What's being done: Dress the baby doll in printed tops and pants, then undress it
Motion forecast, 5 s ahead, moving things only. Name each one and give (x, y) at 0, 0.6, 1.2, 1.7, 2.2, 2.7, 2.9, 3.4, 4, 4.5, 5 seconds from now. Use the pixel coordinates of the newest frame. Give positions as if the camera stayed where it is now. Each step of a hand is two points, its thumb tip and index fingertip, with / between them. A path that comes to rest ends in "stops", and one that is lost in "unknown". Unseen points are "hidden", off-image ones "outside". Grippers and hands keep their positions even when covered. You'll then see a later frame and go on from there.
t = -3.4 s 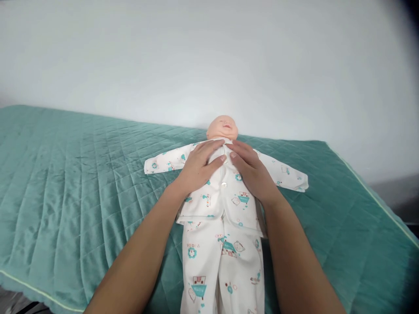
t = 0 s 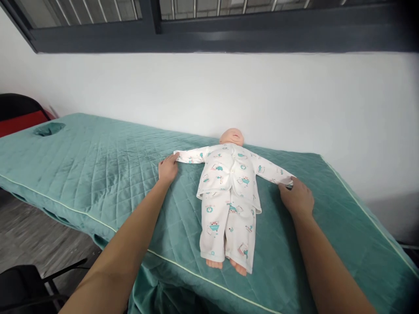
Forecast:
left hand: (174, 161)/(179, 153) (171, 160)/(175, 153) (173, 165)/(173, 157) (187, 223)/(191, 217) (199, 252)/(204, 246) (196, 255)/(203, 256) (192, 261)/(197, 266) (212, 268)/(221, 254) (223, 255)/(230, 250) (226, 261)/(233, 263) (214, 263)/(222, 251)
right hand: (282, 183)/(291, 177) (281, 183)/(291, 177) (282, 184)/(291, 177) (256, 247)/(259, 229) (222, 258)/(220, 250) (225, 260)/(223, 259) (226, 268)/(224, 267) (244, 272)/(249, 252) (243, 266)/(246, 270) (250, 274)/(251, 280) (248, 275)/(249, 279)

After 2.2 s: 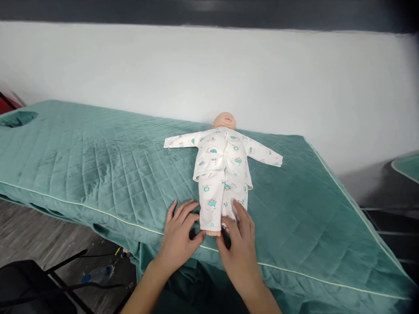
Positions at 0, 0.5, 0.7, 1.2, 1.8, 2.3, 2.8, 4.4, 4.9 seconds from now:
left hand: (199, 226)/(203, 221) (197, 229)/(204, 229) (194, 234)/(198, 237) (212, 237)/(219, 224) (221, 226)/(227, 221) (224, 229)/(230, 230) (213, 233)/(220, 222) unknown
right hand: (220, 228)/(219, 221) (223, 229)/(221, 228) (225, 235)/(223, 234) (239, 237)/(243, 221) (238, 232)/(241, 236) (245, 238)/(245, 242) (243, 239)/(243, 241) unknown

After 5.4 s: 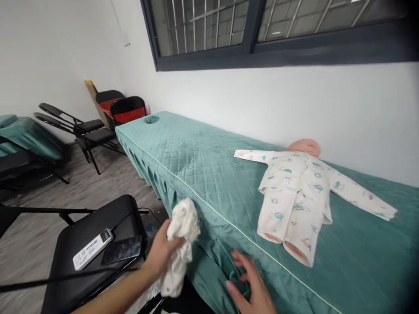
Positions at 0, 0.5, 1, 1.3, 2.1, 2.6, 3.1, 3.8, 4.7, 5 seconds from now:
white printed baby top: (298, 175) (298, 175) (298, 175) (298, 175) (298, 175) (298, 184) stops
crumpled cream printed garment: (181, 242) (259, 255) outside outside outside stops
left hand: (184, 236)/(182, 224) (279, 261)/(285, 238) (262, 299)/(272, 293) (261, 309)/(271, 307) (291, 174)/(299, 168) (306, 159)/(312, 158) stops
right hand: (230, 279)/(232, 252) (277, 274)/(272, 221) outside (397, 273)/outside (340, 196)/(358, 183) (316, 165)/(315, 160) (314, 165)/(312, 160) (314, 165)/(311, 159) (314, 164)/(314, 161) (315, 164)/(315, 161)

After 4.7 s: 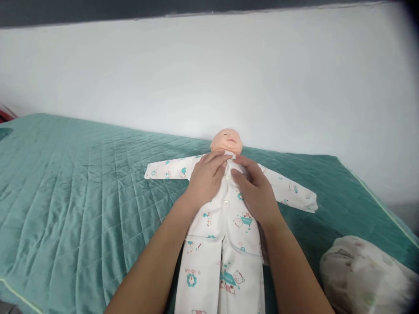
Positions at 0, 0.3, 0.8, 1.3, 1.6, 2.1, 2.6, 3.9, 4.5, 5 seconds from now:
left hand: (223, 162)/(234, 157) (224, 162)/(233, 155) (224, 162)/(233, 157) (224, 176)/(231, 172) (226, 178)/(231, 175) (227, 179)/(230, 178) (229, 183)/(233, 184) (227, 208)/(221, 210) (222, 207)/(221, 210) (225, 208)/(226, 210)
right hand: (233, 169)/(233, 161) (235, 169)/(235, 161) (236, 170)/(237, 166) (235, 194)/(234, 183) (234, 192)/(231, 182) (234, 194)/(226, 183) (236, 192)/(236, 185) (237, 195)/(229, 203) (236, 197)/(229, 205) (235, 199)/(228, 203)

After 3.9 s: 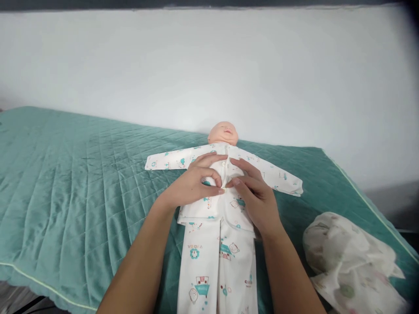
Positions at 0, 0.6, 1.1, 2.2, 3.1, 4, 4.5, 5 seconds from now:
white printed baby top: (221, 184) (222, 184) (222, 184) (222, 185) (253, 180) (255, 181) (252, 174) (261, 180)
left hand: (225, 191)/(220, 192) (220, 190)/(220, 192) (224, 190)/(224, 192) (228, 189)/(222, 189) (201, 152)/(193, 158) (187, 152)/(183, 154) (196, 157)/(193, 162) (176, 155)/(176, 148)
right hand: (234, 179)/(227, 186) (233, 180)/(227, 188) (232, 182)/(226, 186) (223, 188)/(229, 190) (276, 171)/(269, 171) (261, 172)/(264, 167) (246, 172)/(249, 169) (266, 175)/(274, 165)

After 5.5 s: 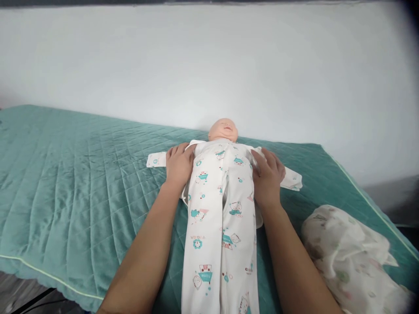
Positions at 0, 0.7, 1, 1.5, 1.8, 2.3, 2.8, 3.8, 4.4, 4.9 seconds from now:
baby doll: (222, 191) (222, 191) (222, 191) (222, 191) (222, 191) (222, 190) (227, 193) (240, 197) (227, 195) (226, 193)
left hand: (191, 153)/(197, 145) (180, 150)/(186, 146) (183, 158)/(185, 146) (187, 158)/(186, 145) (183, 161)/(184, 146) (186, 156)/(186, 144) (183, 156)/(183, 142) (176, 156)/(169, 147) (179, 159)/(180, 149) (180, 160)/(178, 150)
right hand: (254, 167)/(250, 153) (267, 162)/(257, 153) (266, 163)/(258, 152) (253, 164)/(250, 152) (256, 167)/(252, 153) (190, 154)/(186, 147) (192, 156)/(188, 151) (208, 146)/(204, 142) (210, 145)/(207, 145) (262, 164)/(256, 155)

